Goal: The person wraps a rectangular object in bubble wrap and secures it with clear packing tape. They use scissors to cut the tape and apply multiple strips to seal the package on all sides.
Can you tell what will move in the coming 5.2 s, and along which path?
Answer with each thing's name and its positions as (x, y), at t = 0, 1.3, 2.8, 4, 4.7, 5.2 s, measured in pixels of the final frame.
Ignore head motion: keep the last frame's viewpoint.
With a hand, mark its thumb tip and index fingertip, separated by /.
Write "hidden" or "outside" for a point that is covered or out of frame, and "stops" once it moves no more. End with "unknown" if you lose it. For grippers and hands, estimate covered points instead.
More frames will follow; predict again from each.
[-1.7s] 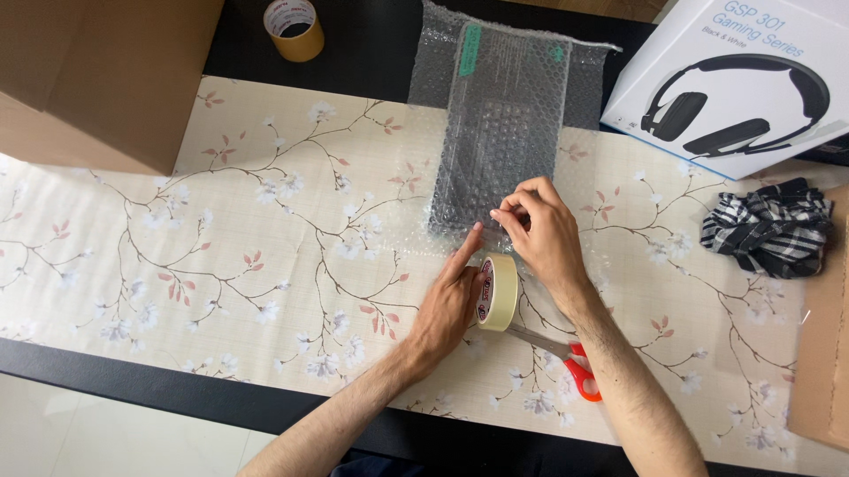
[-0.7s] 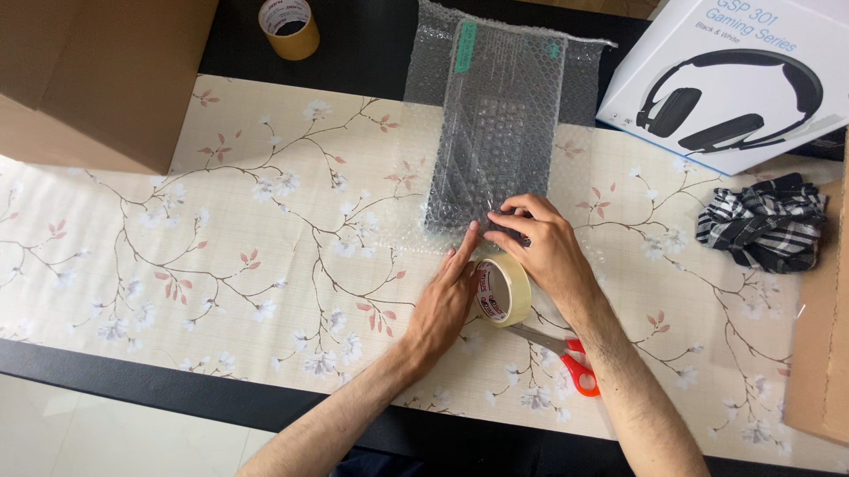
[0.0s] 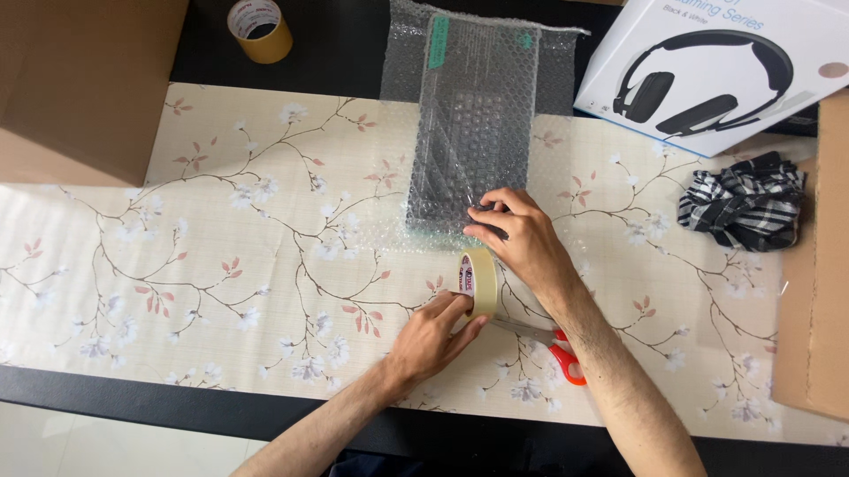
clear packing tape roll: (478, 282) (473, 310) (420, 304) (388, 326) stops
orange-handled scissors: (549, 339) (550, 343) (530, 284) (534, 301) stops
left hand: (484, 321)/(470, 317) (462, 327)/(463, 322) (462, 330)/(449, 330) (438, 259)/(458, 240) (454, 237)/(467, 229) (463, 239)/(469, 226)
right hand: (468, 228)/(467, 212) (574, 375)/(581, 327) (551, 305)/(544, 308) (483, 274)/(488, 260) (471, 270)/(468, 271) (480, 245)/(485, 232)

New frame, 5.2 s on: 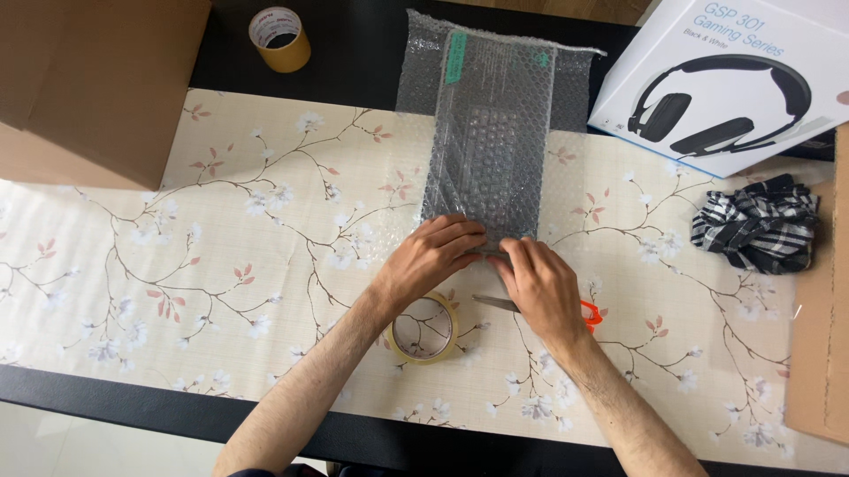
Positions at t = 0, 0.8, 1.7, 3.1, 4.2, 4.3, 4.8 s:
bubble-wrapped keyboard box: (490, 143) (489, 148) (455, 160) (483, 186) (483, 185) (484, 182) (480, 178)
left hand: (478, 253)/(485, 240) (487, 264)/(485, 232) (477, 263)/(473, 203) (426, 250)/(474, 214) (361, 259)/(374, 249) (353, 272)/(381, 250) (381, 254)/(379, 246)
right hand: (494, 259)/(501, 247) (532, 245)/(531, 223) (539, 246)/(526, 246) (643, 224)/(610, 208) (627, 282)/(597, 255) (625, 286)/(590, 251) (588, 274)/(580, 259)

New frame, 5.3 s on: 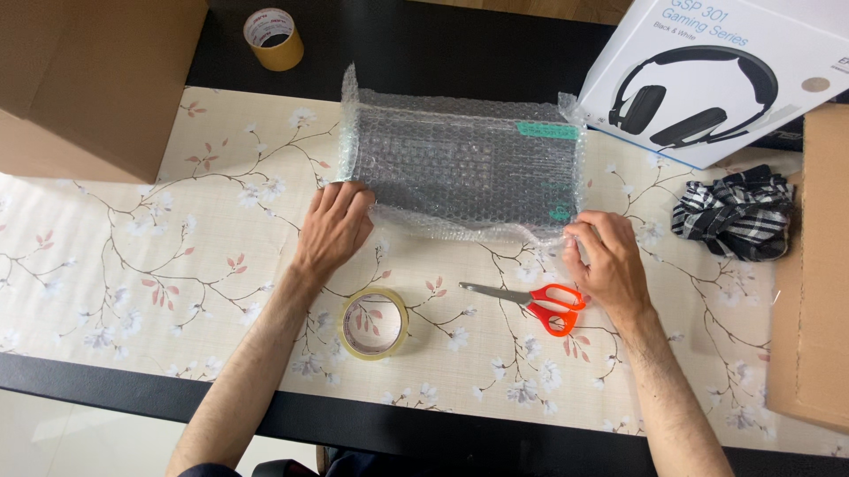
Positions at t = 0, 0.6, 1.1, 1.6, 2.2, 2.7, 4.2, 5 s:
clear packing tape roll: (373, 322) (373, 322) (373, 322) (373, 322) (373, 322) (362, 315) (412, 258) (404, 249)
left hand: (367, 208)/(367, 205) (401, 201)/(390, 200) (443, 204)/(432, 195) (398, 166)/(404, 165) (448, 214)/(461, 202) (452, 203)/(457, 194) (404, 251)/(428, 246) (435, 240)/(430, 233)
right hand: (570, 240)/(569, 236) (574, 227)/(573, 230) (570, 220)/(545, 210) (549, 223)/(545, 212) (550, 223)/(543, 211) (390, 310)/(398, 282) (466, 274)/(444, 249) (429, 307)/(431, 238)

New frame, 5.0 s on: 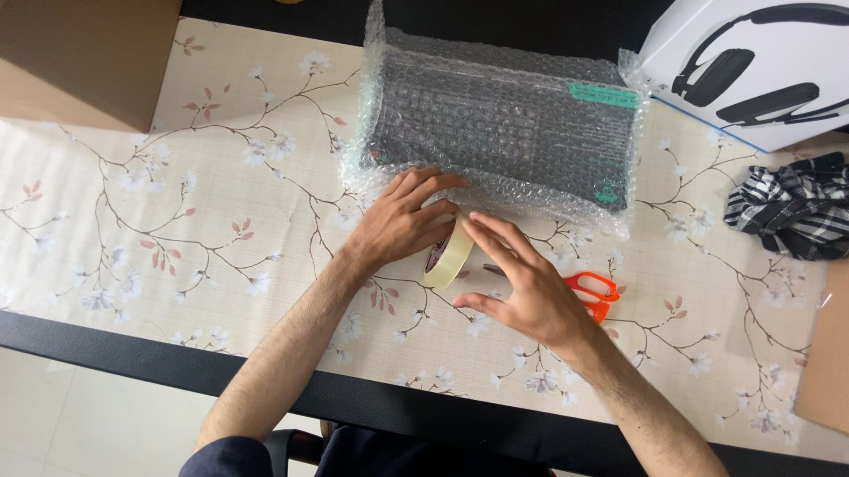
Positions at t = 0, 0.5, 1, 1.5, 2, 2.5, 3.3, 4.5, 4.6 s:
clear packing tape roll: (448, 254) (456, 250) (462, 239) (464, 235) (459, 242) (454, 251) (461, 259) (463, 252) (463, 252)
left hand: (463, 219)/(458, 211) (464, 220)/(449, 212) (456, 209)/(469, 195) (462, 226)/(458, 200) (435, 233)/(445, 238) (464, 224)/(466, 211) (447, 216)/(457, 210) (468, 227)/(474, 216) (468, 227)/(474, 215)
right hand: (456, 300)/(463, 221) (460, 286)/(452, 234) (470, 270)/(458, 242) (482, 264)/(466, 232) (479, 253)/(484, 217) (469, 274)/(469, 228) (487, 251)/(478, 234) (470, 272)/(478, 241) (471, 272)/(481, 241)

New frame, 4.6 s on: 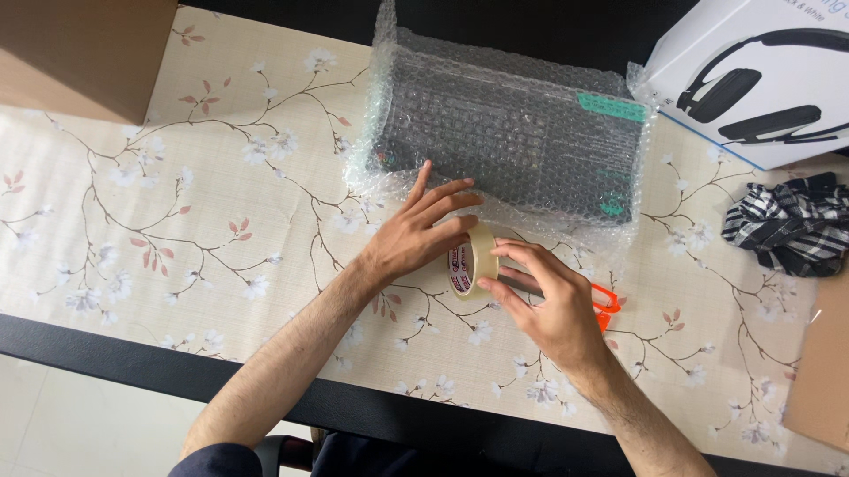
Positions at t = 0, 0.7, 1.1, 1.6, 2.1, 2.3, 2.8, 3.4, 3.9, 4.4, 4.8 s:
right hand: (482, 284)/(492, 253) (477, 285)/(488, 251) (476, 284)/(488, 254) (476, 283)/(486, 260) (474, 283)/(486, 252) (475, 285)/(484, 266) (467, 284)/(476, 253) stops

